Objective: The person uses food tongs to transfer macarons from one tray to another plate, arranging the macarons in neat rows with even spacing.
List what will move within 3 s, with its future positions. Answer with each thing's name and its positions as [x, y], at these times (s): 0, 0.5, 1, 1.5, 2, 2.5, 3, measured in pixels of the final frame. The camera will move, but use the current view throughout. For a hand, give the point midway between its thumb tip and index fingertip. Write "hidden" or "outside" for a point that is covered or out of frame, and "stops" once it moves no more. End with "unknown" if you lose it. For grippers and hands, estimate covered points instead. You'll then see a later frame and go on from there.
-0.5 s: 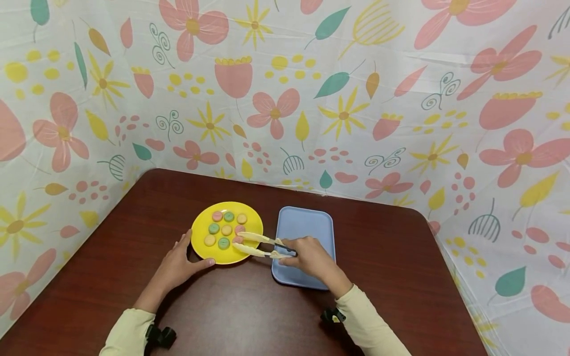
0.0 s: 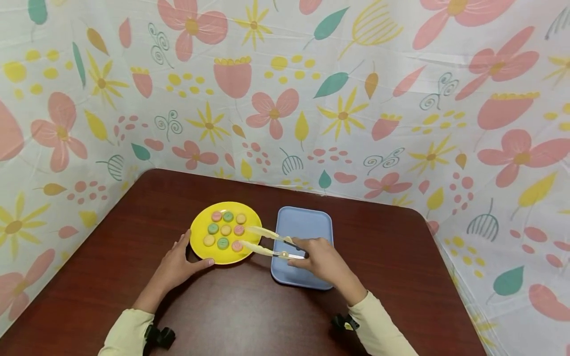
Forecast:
cream-tipped food tongs: [274, 245] [320, 231] [367, 238] [384, 245] [380, 247] stops
right hand: [297, 251] [341, 243] [383, 250] [398, 259] [394, 263] [393, 267] [391, 272]

